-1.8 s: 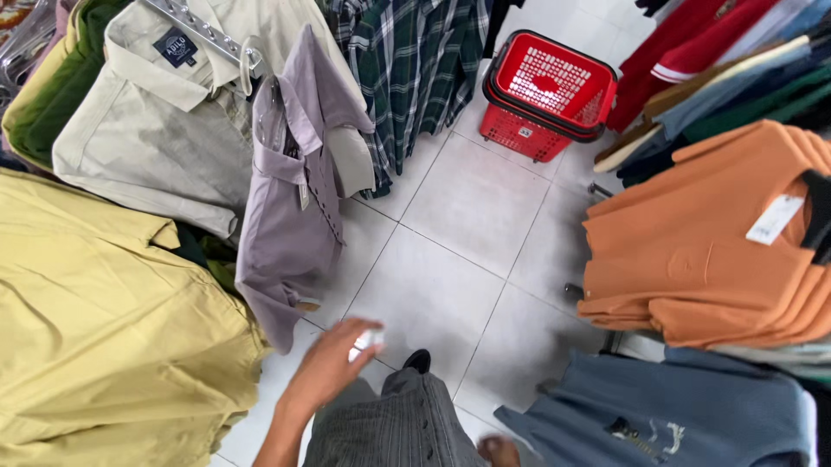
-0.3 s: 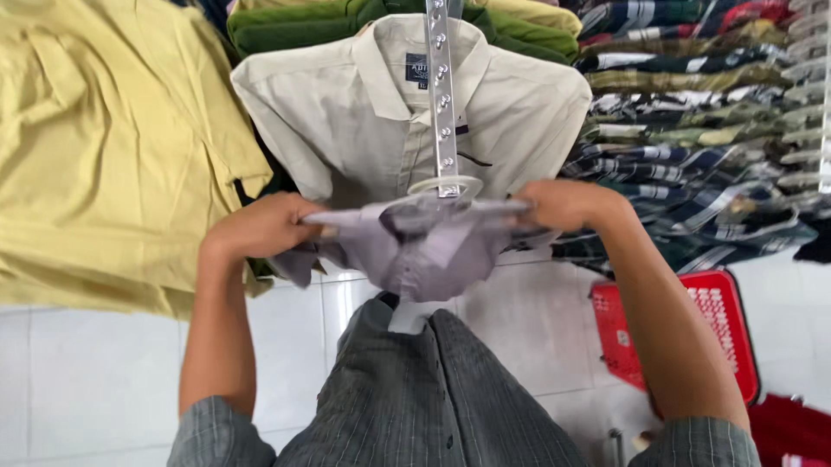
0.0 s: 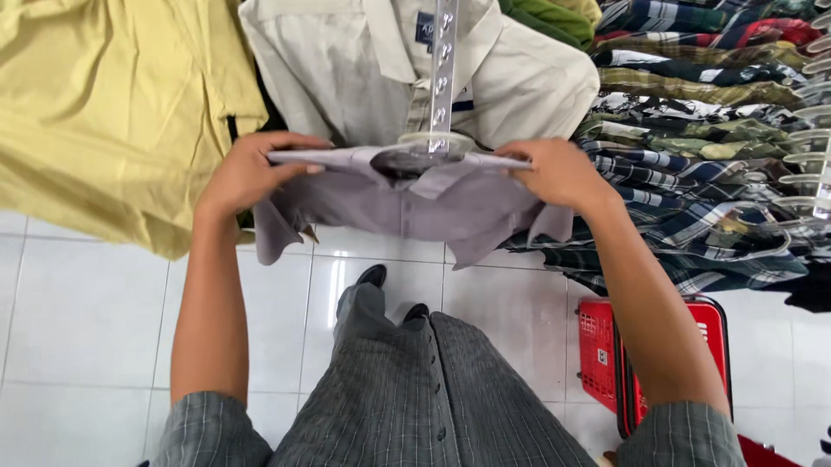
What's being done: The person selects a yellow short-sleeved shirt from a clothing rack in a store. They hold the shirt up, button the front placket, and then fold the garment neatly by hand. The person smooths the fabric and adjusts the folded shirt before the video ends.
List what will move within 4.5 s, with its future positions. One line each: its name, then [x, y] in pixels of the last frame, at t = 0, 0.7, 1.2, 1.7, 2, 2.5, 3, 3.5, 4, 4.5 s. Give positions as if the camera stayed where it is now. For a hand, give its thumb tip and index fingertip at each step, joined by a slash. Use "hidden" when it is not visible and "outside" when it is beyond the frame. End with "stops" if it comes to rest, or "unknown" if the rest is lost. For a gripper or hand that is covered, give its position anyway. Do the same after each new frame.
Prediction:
lilac short-sleeved shirt on a hanger: [409, 197] [420, 230] [408, 244] [412, 222] [412, 222] [413, 205] [400, 155] [405, 92] [406, 79] [403, 86]
left hand: [319, 168]/[328, 143] [320, 251]/[310, 246] [273, 273]/[260, 264] [304, 317]/[302, 304] [361, 188]/[368, 158] [400, 147]/[414, 135] outside outside outside outside
right hand: [509, 171]/[497, 161] [527, 228]/[536, 207] [552, 243]/[558, 241] [558, 302]/[547, 291] [515, 202]/[503, 165] [448, 155]/[447, 153] outside outside outside outside

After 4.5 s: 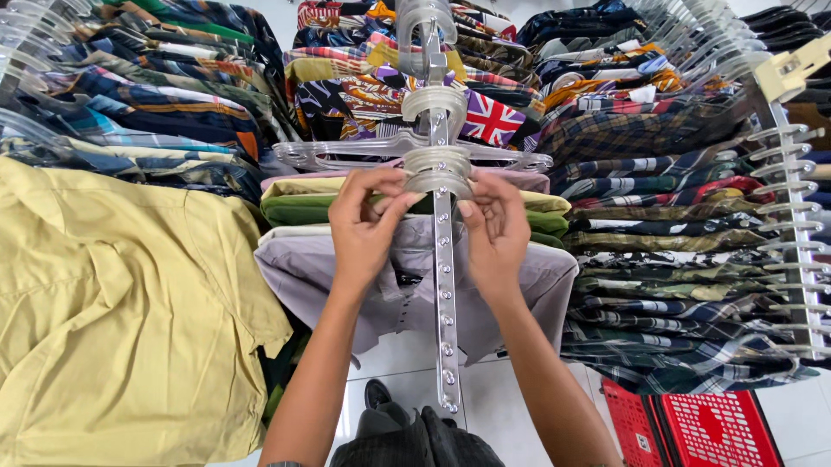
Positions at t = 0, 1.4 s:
lilac short-sleeved shirt on a hanger: [415, 292] [420, 276]

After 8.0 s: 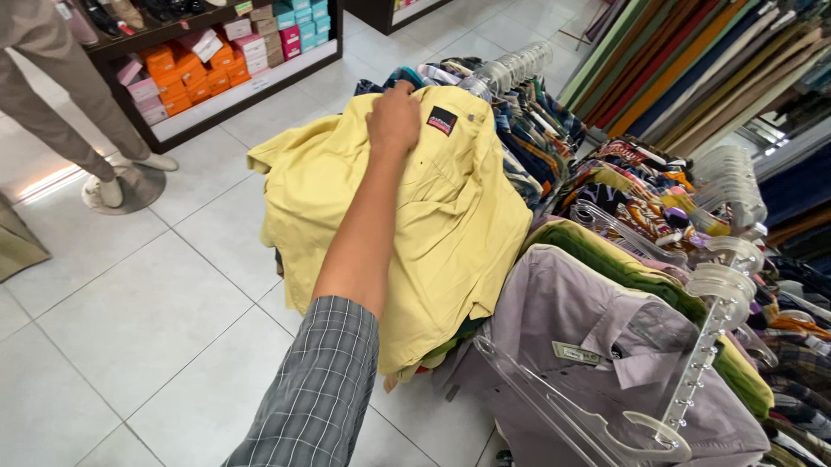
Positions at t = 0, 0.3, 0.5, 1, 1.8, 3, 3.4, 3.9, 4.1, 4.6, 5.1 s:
yellow short-sleeved shirt: [403, 221] [402, 215] [398, 216] [401, 336] outside outside outside outside outside outside outside
left hand: [413, 94]/[411, 88] [406, 77]/[406, 77] [401, 52]/[404, 67] [478, 277]/[444, 289] outside outside outside outside outside outside outside

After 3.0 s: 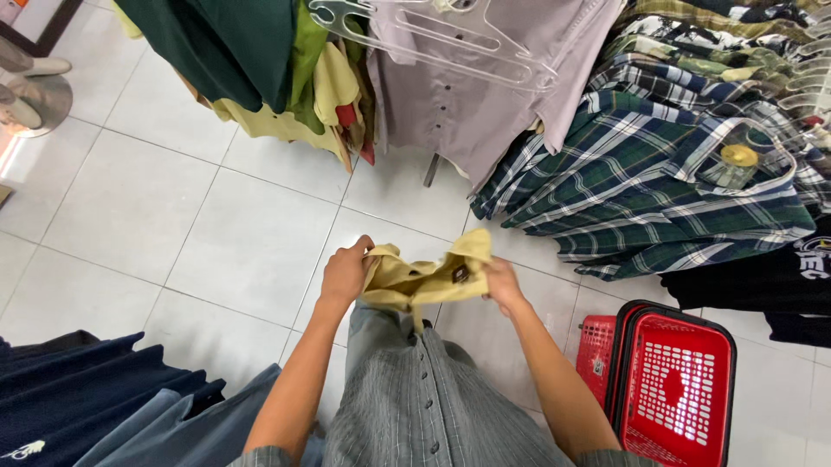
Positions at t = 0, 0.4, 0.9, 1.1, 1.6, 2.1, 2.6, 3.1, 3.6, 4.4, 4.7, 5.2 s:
yellow short-sleeved shirt: [422, 276] [408, 238] [413, 226] [413, 240] [408, 242] [434, 169] [419, 233] [407, 216] [378, 166] [317, 141] [323, 137] [301, 128]
clear plastic hanger: [435, 39] [435, 39] [435, 39] [435, 39] [435, 39] [435, 39] [435, 39] [435, 39] [435, 39] [435, 33] [432, 28] [394, 48]
left hand: [370, 259]/[370, 255] [329, 177]/[326, 177] [339, 216]/[343, 205] [341, 193]/[336, 195] [362, 196]/[356, 208] [344, 119]/[340, 111] [371, 176]/[363, 195] [354, 164]/[345, 182] [351, 123]/[352, 145] [317, 106]/[287, 112] [312, 102]/[284, 110] [276, 95]/[270, 117]
right hand: [481, 269]/[479, 270] [495, 182]/[497, 190] [501, 208]/[495, 201] [498, 203]/[496, 200] [462, 238]/[461, 240] [551, 115]/[531, 103] [487, 179]/[480, 181] [462, 201]/[455, 213] [446, 161]/[437, 162] [478, 63]/[495, 38] [457, 58]/[449, 66] [416, 73]/[406, 82]

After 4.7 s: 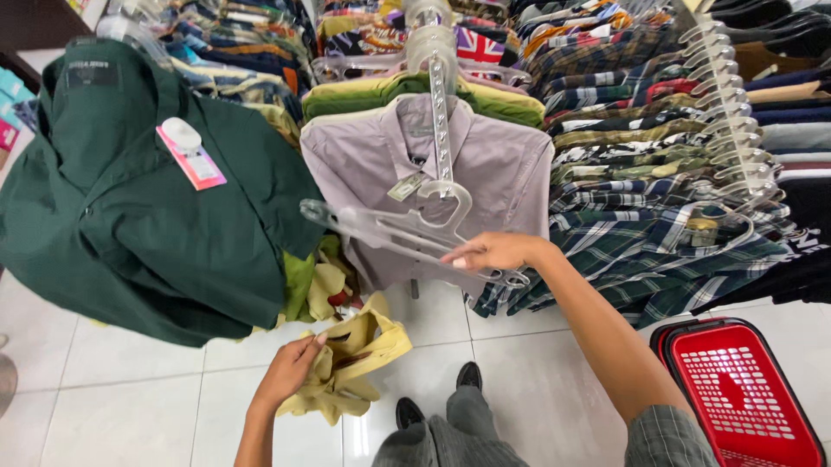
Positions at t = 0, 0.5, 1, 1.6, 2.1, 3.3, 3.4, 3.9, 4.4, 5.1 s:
yellow short-sleeved shirt: [348, 363] [326, 369] [272, 397] [230, 405] [283, 402] [294, 396] [305, 390] [363, 355] [424, 302] [424, 267]
clear plastic hanger: [415, 236] [397, 282] [326, 380] [290, 377] [299, 381] [285, 372] [297, 366] [369, 333] [443, 239] [439, 242]
left hand: [325, 335]/[301, 357] [293, 353]/[290, 371] [241, 387]/[240, 397] [302, 401]/[288, 400] [262, 405]/[246, 399] [268, 405]/[263, 401] [276, 398]/[274, 398] [333, 357]/[331, 361] [410, 252]/[404, 254] [354, 252]/[366, 236]
right hand: [457, 264]/[443, 259] [440, 307]/[424, 304] [381, 380]/[376, 378] [328, 400]/[325, 413] [348, 382]/[350, 391] [313, 406]/[320, 398] [337, 382]/[330, 374] [431, 341]/[433, 344] [459, 266]/[478, 267] [494, 249]/[484, 233]

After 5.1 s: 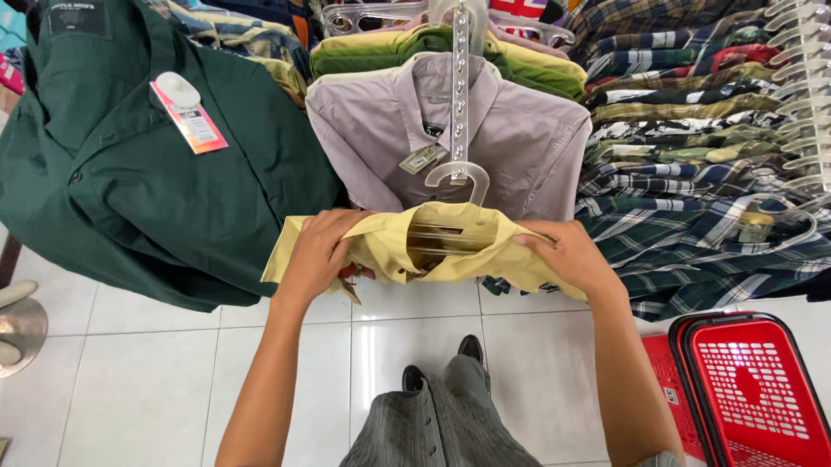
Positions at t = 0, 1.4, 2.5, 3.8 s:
yellow short-sleeved shirt: [435, 253] [445, 273] [433, 240] [427, 267]
left hand: [359, 234]/[374, 216] [340, 280]/[330, 285] [354, 464]/outside [445, 308]/[425, 301]
right hand: [513, 238]/[503, 218] [541, 272]/[550, 270] [443, 266]/[463, 270] [450, 345]/[450, 345]

